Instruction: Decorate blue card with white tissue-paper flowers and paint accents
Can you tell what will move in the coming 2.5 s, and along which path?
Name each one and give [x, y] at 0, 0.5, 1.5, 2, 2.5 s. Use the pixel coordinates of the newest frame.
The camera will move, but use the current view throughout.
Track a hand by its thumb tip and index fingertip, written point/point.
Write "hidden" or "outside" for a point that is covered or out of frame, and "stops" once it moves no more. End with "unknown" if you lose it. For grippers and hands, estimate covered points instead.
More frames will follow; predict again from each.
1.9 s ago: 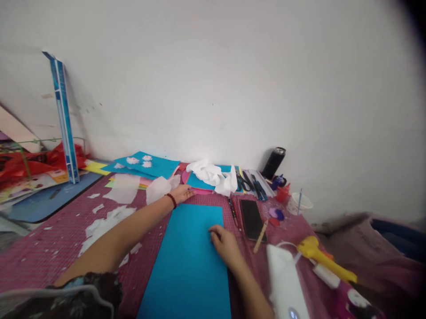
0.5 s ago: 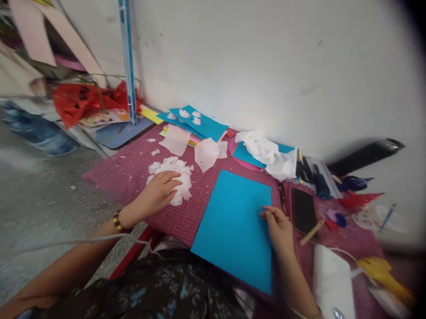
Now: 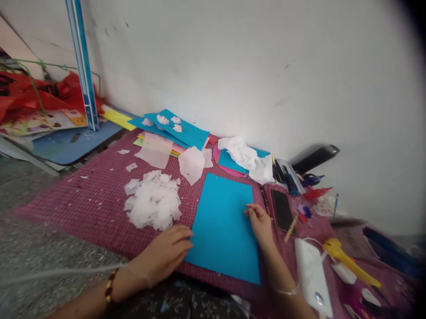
large white tissue sheet: [192, 165] [192, 165] [183, 130] [181, 137] [180, 143]
left hand: [184, 247]/[193, 248] [203, 241]/[208, 239] [178, 129]/[180, 125] unknown
right hand: [249, 208]/[246, 207] [235, 212]/[229, 210] stops

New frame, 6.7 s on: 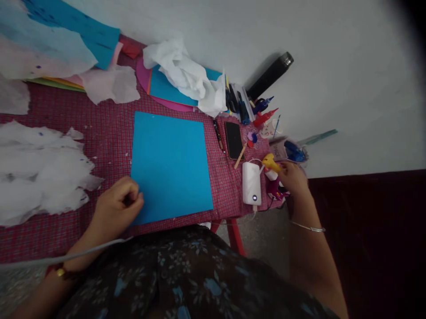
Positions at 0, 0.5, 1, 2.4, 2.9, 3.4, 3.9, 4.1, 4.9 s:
yellow hot glue gun: hidden [280, 159] [371, 189] [211, 142] [208, 149] [209, 152] [210, 152] [214, 150] [215, 150]
left hand: [140, 193]/[130, 203] [141, 194]/[130, 203] [140, 197]/[132, 205] [164, 226]/[183, 216] [167, 222]/[182, 216] [167, 225]/[181, 218] [162, 222]/[181, 218] [161, 224]/[181, 218] [165, 224]/[182, 217]

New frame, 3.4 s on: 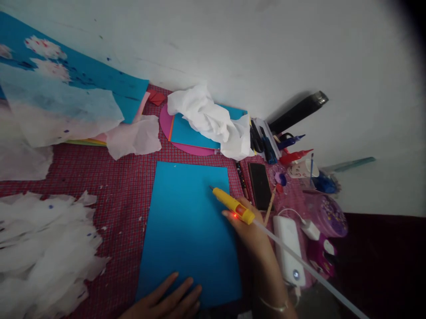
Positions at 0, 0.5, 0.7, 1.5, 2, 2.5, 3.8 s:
yellow hot glue gun: [234, 206] [236, 206] [241, 205] [244, 210] [244, 210] [243, 209] [239, 211]
left hand: outside/[198, 306] [174, 312]/[198, 306] [172, 313]/[199, 306] [177, 315]/[200, 305] [175, 314]/[198, 306] [174, 314]/[199, 306] [274, 299]/[295, 278]
right hand: [224, 212]/[231, 212] [224, 210]/[231, 210] [229, 210]/[232, 208] [229, 214]/[232, 212] [230, 213]/[234, 216] [229, 213]/[235, 217] [230, 220]/[226, 216]

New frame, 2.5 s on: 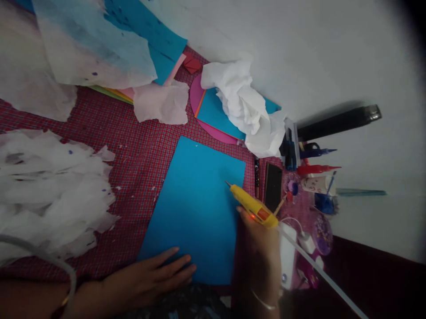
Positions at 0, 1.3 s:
left hand: [166, 280]/[190, 279] [277, 299]/[305, 287]

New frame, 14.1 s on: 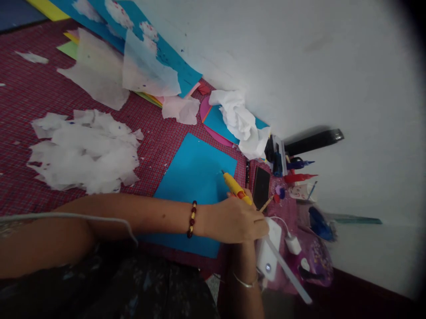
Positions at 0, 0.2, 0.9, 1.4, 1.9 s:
right hand: [238, 196]/[241, 195] [244, 198]/[236, 197] [245, 207]/[237, 203] [244, 206]/[237, 202] [245, 197]/[237, 196]

